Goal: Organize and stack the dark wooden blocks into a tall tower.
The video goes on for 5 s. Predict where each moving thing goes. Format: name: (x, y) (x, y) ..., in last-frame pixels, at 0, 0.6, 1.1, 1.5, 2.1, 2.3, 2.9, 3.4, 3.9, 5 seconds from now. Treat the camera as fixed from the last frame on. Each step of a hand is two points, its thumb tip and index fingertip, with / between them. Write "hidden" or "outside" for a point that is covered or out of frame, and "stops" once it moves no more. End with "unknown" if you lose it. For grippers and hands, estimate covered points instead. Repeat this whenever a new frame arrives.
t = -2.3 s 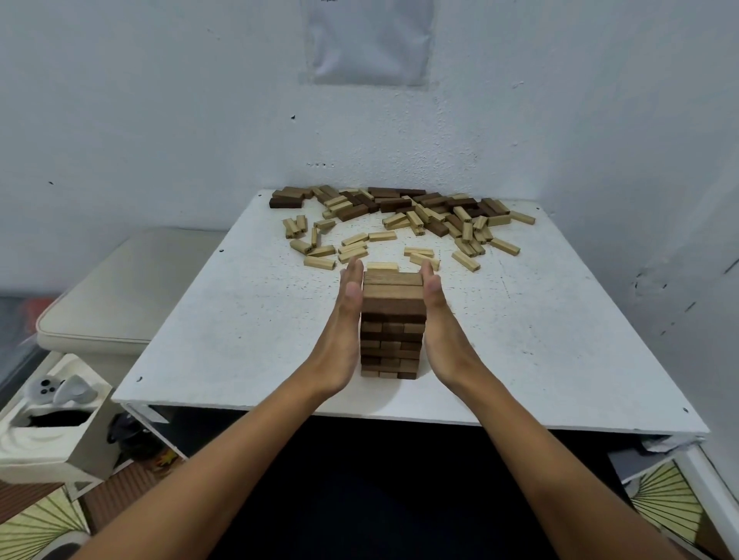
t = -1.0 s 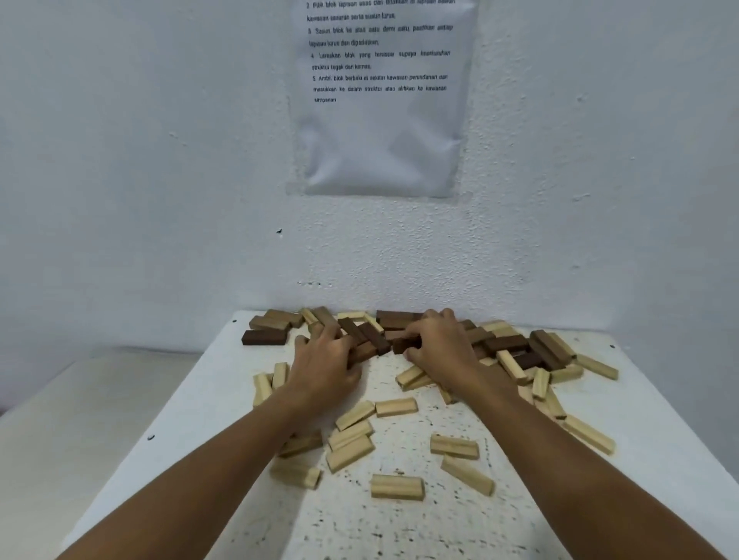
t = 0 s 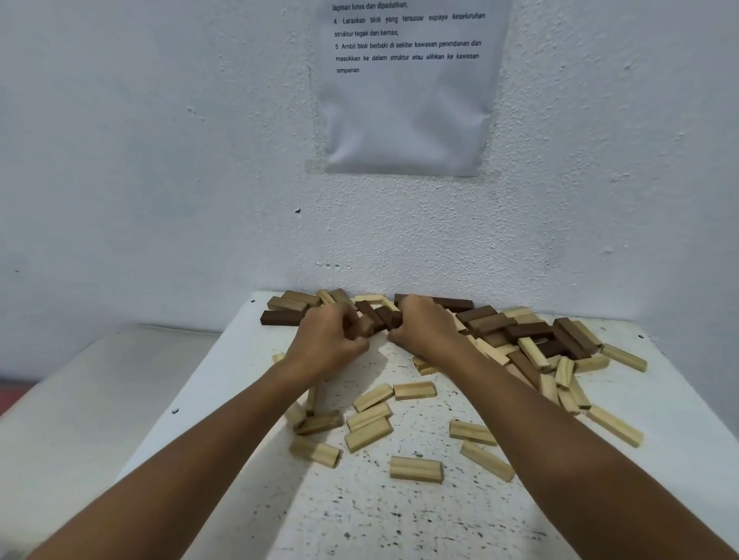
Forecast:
reddish-brown wooden block: (360, 329) (321, 354) (510, 501) hidden outside outside outside outside outside outside
dark brown wooden block: (390, 318) (400, 307) (581, 385) outside outside outside outside outside outside outside
dark brown wooden block: hidden (417, 313) (505, 426) outside outside outside outside outside outside outside
left hand: (363, 338)/(359, 325) (334, 349)/(340, 325) (538, 495)/(507, 367) unknown
right hand: (390, 331)/(403, 321) (406, 331)/(416, 324) (598, 444)/(598, 429) outside outside outside outside outside outside outside

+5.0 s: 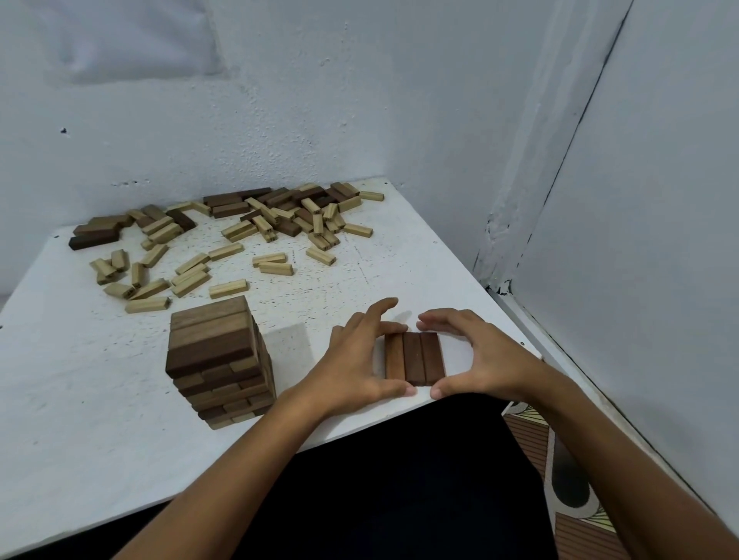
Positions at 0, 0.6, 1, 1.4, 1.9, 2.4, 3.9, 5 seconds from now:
reddish-brown wooden block: (395, 357) (395, 357) (394, 357) (395, 358) (387, 291) (202, 290) (169, 330) hidden
dark brown wooden block: (413, 358) (413, 358) (414, 358) (415, 360) (414, 290) (233, 287) (198, 322) hidden
dark brown wooden block: (433, 357) (433, 357) (432, 356) (434, 357) (439, 284) (260, 279) (225, 314) hidden
left hand: (417, 388)/(397, 296) (415, 390)/(401, 301) (414, 388)/(401, 302) (418, 390)/(404, 304) (420, 327)/(398, 216) (239, 329)/(218, 218) (198, 357)/(186, 263) (88, 254)/(79, 244)
right hand: (428, 393)/(416, 316) (423, 389)/(412, 312) (419, 390)/(415, 305) (420, 390)/(415, 307) (421, 331)/(408, 225) (248, 323)/(224, 221) (211, 355)/(184, 263) (195, 218)/(182, 202)

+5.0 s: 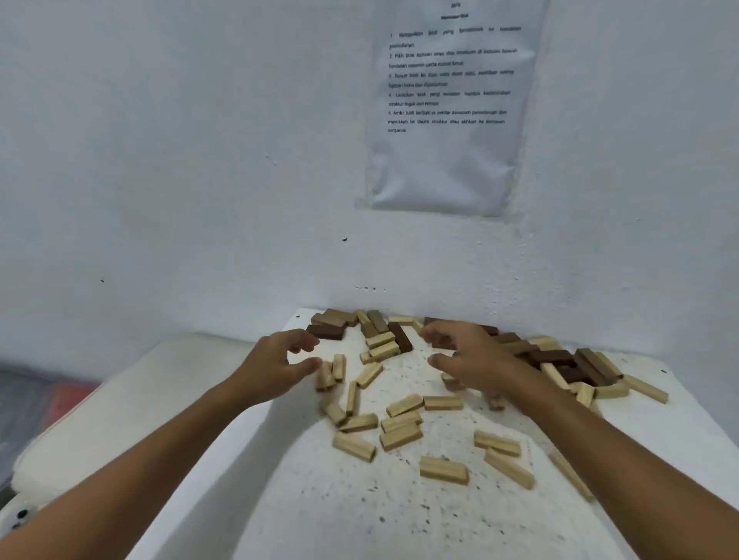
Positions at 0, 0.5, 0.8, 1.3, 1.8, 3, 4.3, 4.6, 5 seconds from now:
tan wooden block: (328, 321) (330, 318) (332, 319) (331, 328) (322, 326) outside outside outside outside
dark brown wooden block: (326, 331) (328, 335) (329, 338) (331, 339) (329, 336) outside outside outside outside
dark reddish wooden block: (401, 337) (399, 337) (405, 348) (406, 348) (426, 345) outside outside outside outside
left hand: (324, 363)/(320, 348) (318, 342)/(336, 332) (327, 344)/(324, 339) (328, 344)/(329, 328) (328, 346)/(324, 327) outside outside outside outside
right hand: (428, 359)/(419, 335) (406, 334)/(401, 344) (397, 345)/(394, 321) (409, 354)/(404, 323) (426, 356)/(420, 322) outside outside outside outside

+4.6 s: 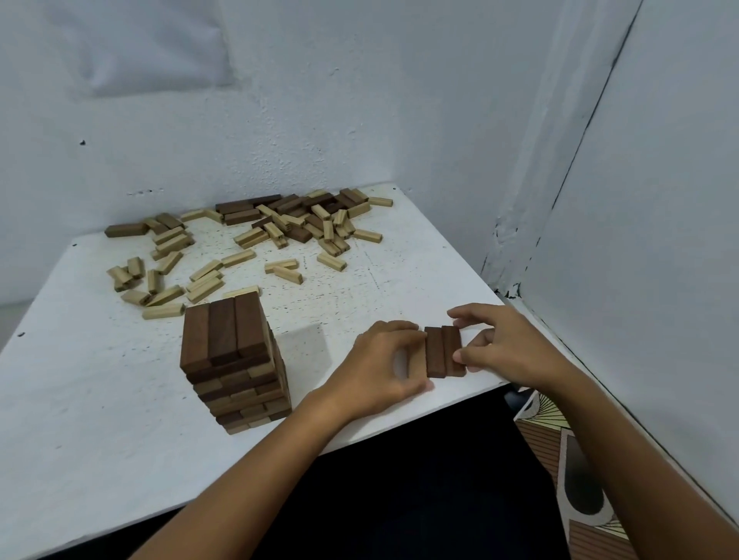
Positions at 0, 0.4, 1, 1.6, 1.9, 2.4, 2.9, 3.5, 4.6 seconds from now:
tan wooden block: (417, 357) (419, 341) (424, 337) (423, 337) (426, 337) (427, 335) (428, 335) (428, 337) (408, 244)
dark brown wooden block: (434, 352) (434, 348) (435, 351) (428, 351) (429, 351) (429, 351) (428, 351) (428, 351) (414, 261)
dark reddish wooden block: (453, 350) (447, 361) (438, 369) (432, 369) (432, 370) (430, 368) (429, 366) (427, 366) (420, 279)
left hand: (433, 382)/(429, 332) (459, 385)/(430, 304) (419, 338)/(421, 289) (377, 305)/(386, 278) (378, 291)/(394, 279) (419, 381)/(418, 313) (419, 372)/(411, 317) (418, 375)/(409, 311) (408, 296)/(386, 227)
right hand: (458, 356)/(448, 316) (444, 353)/(453, 327) (478, 340)/(469, 321) (490, 270)/(454, 266) (472, 283)/(445, 270) (447, 364)/(433, 319) (440, 378)/(432, 320) (441, 380)/(435, 317) (437, 293)/(423, 226)

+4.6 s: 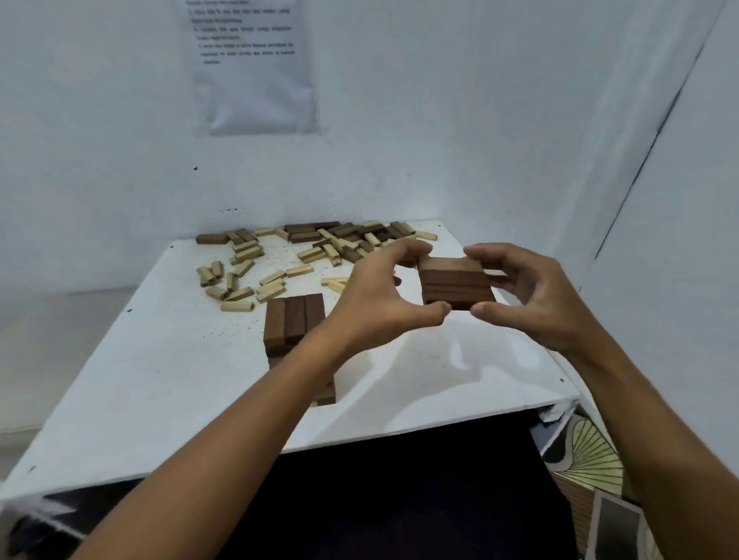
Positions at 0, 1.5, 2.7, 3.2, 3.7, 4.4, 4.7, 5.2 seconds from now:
tan wooden block: (450, 264) (291, 292) stops
dark brown wooden block: (454, 278) (291, 305) stops
dark reddish wooden block: (457, 296) (293, 319) stops
left hand: (446, 305)/(433, 250) (282, 330)/(278, 279) (283, 329)/(282, 283) (283, 330)/(281, 284) (283, 327)/(280, 283) (246, 284)/(261, 270) (229, 251)/(226, 242) (208, 240)/(215, 232)
right hand: (471, 304)/(464, 252) (304, 330)/(293, 280) (291, 344)/(322, 267) (285, 346)/(327, 271) (287, 346)/(325, 268) (321, 300)/(332, 235) (332, 227)/(333, 203) (281, 223)/(274, 221)

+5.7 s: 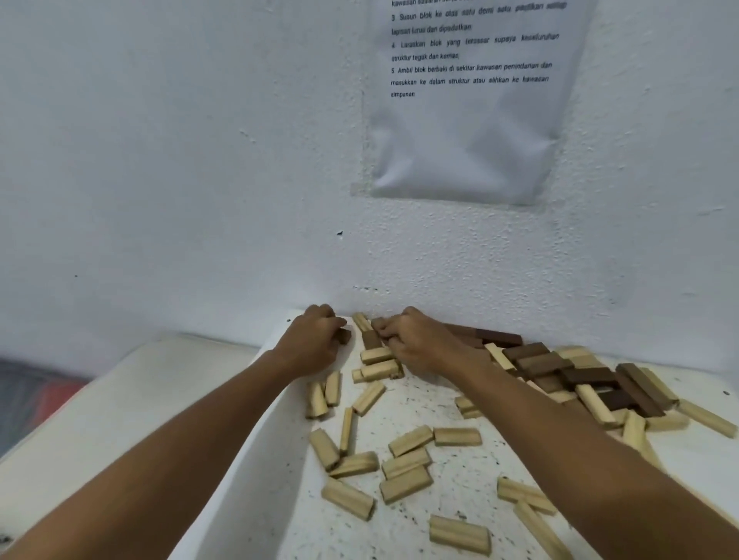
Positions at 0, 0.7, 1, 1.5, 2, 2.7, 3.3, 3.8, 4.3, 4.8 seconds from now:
medium brown wooden block: (341, 335) (357, 339) (352, 318) (466, 336) hidden outside outside outside outside outside
medium brown wooden block: (371, 339) (377, 353) (380, 323) (577, 373) hidden hidden hidden outside hidden hidden
grayish-brown wooden block: (381, 327) (413, 338) (436, 348) (722, 409) hidden hidden hidden outside hidden hidden
left hand: (332, 340)/(341, 335) (360, 353)/(370, 337) (366, 334)/(361, 323) (523, 382)/(499, 344) unknown
right hand: (391, 337)/(385, 350) (414, 344)/(420, 310) (425, 335)/(427, 337) (600, 340)/(633, 331) unknown

